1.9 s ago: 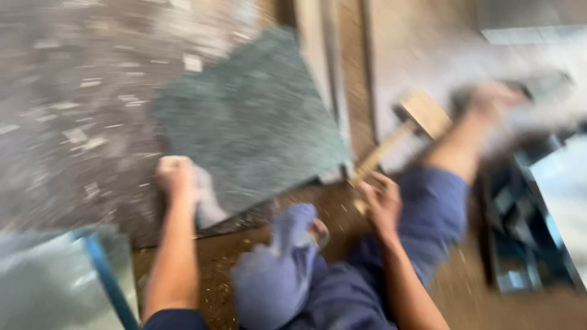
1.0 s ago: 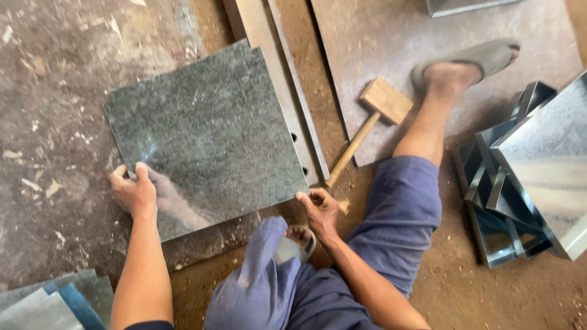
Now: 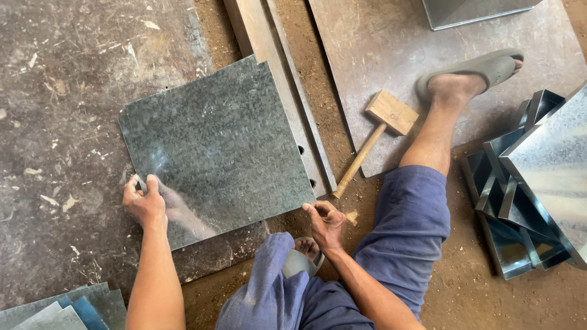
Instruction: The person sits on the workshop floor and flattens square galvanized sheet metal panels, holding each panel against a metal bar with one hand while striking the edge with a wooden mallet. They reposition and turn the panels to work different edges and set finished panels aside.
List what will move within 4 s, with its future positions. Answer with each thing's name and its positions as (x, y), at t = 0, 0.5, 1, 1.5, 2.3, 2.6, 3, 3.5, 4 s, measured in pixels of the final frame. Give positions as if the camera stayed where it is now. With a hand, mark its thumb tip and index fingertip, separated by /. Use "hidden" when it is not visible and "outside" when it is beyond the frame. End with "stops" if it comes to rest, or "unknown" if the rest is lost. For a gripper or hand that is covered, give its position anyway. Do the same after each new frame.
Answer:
square galvanized sheet with notched corners: (216, 152) (217, 151) (219, 158) (234, 152) (216, 157) (214, 161) (210, 156) (216, 154) (217, 152)
wooden mallet: (385, 123) (385, 123) (385, 123) (399, 127) (378, 147) (335, 181) (353, 232) (337, 192) (459, 188)
left hand: (151, 166)/(136, 166) (151, 168)/(136, 167) (304, 217)/(296, 173) (309, 214)/(295, 171) (300, 213)/(282, 168) (300, 213)/(280, 168) (298, 211)/(278, 166) stops
right hand: (306, 205)/(310, 205) (306, 204)/(310, 207) (310, 204)/(313, 207) (343, 186)/(349, 181) (358, 199)/(357, 216) (346, 241)/(347, 253) (354, 259)/(358, 269) (350, 242)/(351, 256) (371, 214)/(358, 226)

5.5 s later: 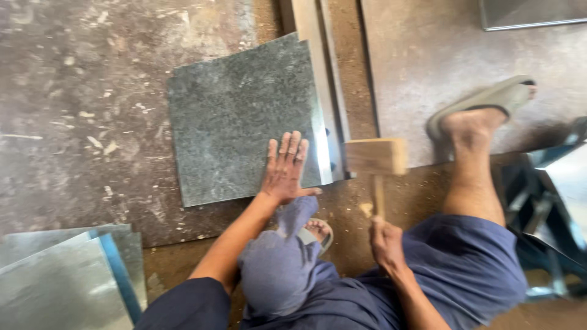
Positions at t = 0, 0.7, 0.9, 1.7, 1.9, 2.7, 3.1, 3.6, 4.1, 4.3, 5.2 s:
wooden mallet: (377, 171) (347, 73) (332, 64) (371, 22) (332, 79) (448, 89) (371, 60) (392, 33) (435, 92) (370, 121) (375, 178)
left hand: (320, 193)/(301, 140) (329, 134)/(293, 85) (328, 137)/(294, 88) (329, 135)/(290, 86) (328, 138)/(291, 88) (328, 136)/(293, 87) (328, 139)/(296, 88) (327, 136)/(296, 87) (309, 157)/(302, 95) (301, 162)/(300, 100) (299, 160)/(297, 99)
right hand: (377, 215)/(373, 233) (354, 134)/(355, 155) (347, 125)/(349, 146) (359, 108)/(352, 128) (350, 139)/(351, 160) (362, 146)/(356, 155) (346, 128)/(342, 146) (358, 110)/(347, 131) (369, 154)/(358, 170) (358, 186)/(353, 206) (356, 236)/(350, 252)

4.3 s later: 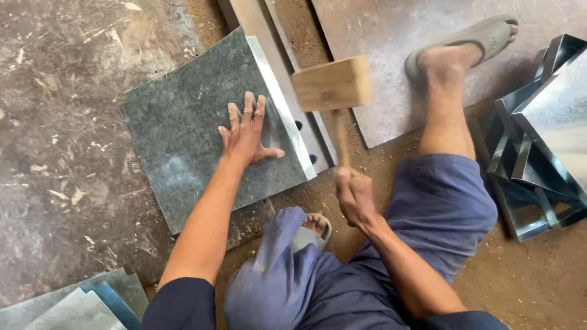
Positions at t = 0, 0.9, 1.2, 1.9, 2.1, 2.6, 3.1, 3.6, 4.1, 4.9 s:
wooden mallet: (337, 103) (356, 157) (360, 168) (426, 106) (348, 88) (352, 60) (335, 28) (283, 36) (357, 38) (348, 135)
left hand: (279, 160)/(261, 97) (276, 158)/(257, 96) (275, 157)/(257, 98) (275, 150)/(251, 90) (274, 150)/(250, 91) (274, 150)/(250, 92) (273, 150)/(249, 91) (273, 150)/(247, 91) (274, 149)/(249, 90) (268, 149)/(248, 90)
right hand: (340, 171)/(340, 192) (351, 219)/(348, 236) (349, 226)/(346, 245) (353, 172)/(343, 189) (344, 157)/(335, 177) (320, 128)/(318, 146) (320, 102)/(312, 123) (301, 90)/(301, 112) (325, 104)/(319, 121) (347, 193)/(343, 214)

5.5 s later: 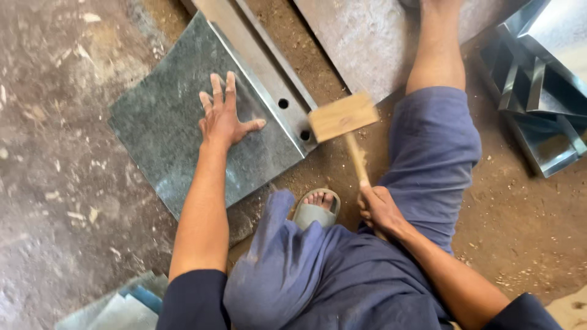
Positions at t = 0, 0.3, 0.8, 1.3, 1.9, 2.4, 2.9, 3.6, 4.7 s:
square galvanized sheet with notched corners: (205, 124) (202, 125) (190, 132) (193, 136) stops
wooden mallet: (348, 130) (358, 124) (395, 105) (340, 110) (349, 60) (351, 17) (279, 34) outside (259, 8)
left hand: (264, 129)/(230, 71) (266, 118)/(230, 69) (253, 67)/(244, 57) (242, 60)/(220, 34) (233, 65)/(211, 42) (232, 64)/(214, 42) (229, 69)/(210, 46) (228, 71)/(210, 47) (263, 82)/(206, 65)
right hand: (361, 184)/(364, 207) (365, 181)/(366, 205) (398, 167)/(387, 188) (376, 150)/(377, 172) (355, 119)/(354, 142) (352, 81)/(341, 103) (319, 80)/(318, 91) (301, 58)/(299, 70) (274, 102)/(290, 115)

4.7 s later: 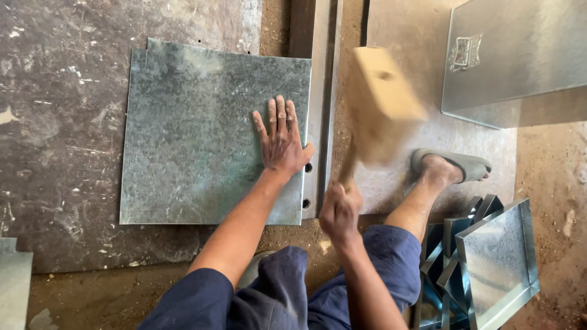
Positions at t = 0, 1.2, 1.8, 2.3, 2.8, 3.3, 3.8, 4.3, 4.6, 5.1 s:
wooden mallet: (376, 119) (356, 96) (370, 132) (326, 139) (358, 182) (335, 170) (362, 195) (344, 213) (339, 231) (324, 211)
left hand: (310, 144)/(285, 100) (311, 146)/(286, 102) (305, 133)/(291, 102) (288, 124)/(288, 101) (287, 122)/(287, 102) (286, 121)/(286, 101) (303, 200)/(292, 153) (289, 227)/(281, 174) stops
right hand: (335, 179)/(332, 193) (335, 160)/(332, 180) (342, 196)/(336, 208) (328, 208)/(325, 221) (331, 229)/(327, 229) (328, 240)/(324, 249) (346, 267)/(332, 275) (329, 265)/(324, 267) (325, 270)/(322, 276) (324, 278)/(321, 286)

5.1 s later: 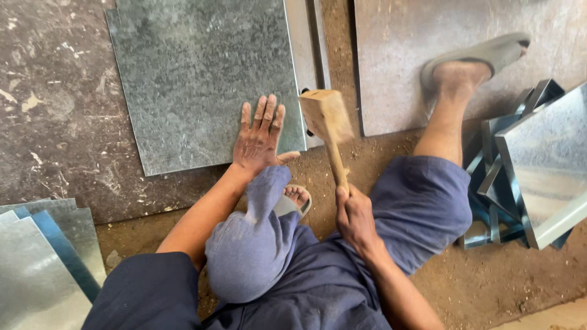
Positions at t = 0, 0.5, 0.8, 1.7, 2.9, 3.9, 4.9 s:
wooden mallet: (328, 130) (333, 163) (338, 168) (355, 140) (387, 123) (338, 30) outside
left hand: (299, 158)/(278, 105) (298, 156)/(279, 106) (296, 157)/(279, 107) (303, 81)/(300, 75) (285, 53)/(274, 21) stops
right hand: (339, 195)/(339, 204) (340, 202)/(341, 207) (345, 206)/(342, 209) (357, 187)/(347, 203) (367, 168)/(356, 186) (345, 83)/(340, 95) (338, 53)/(335, 69)

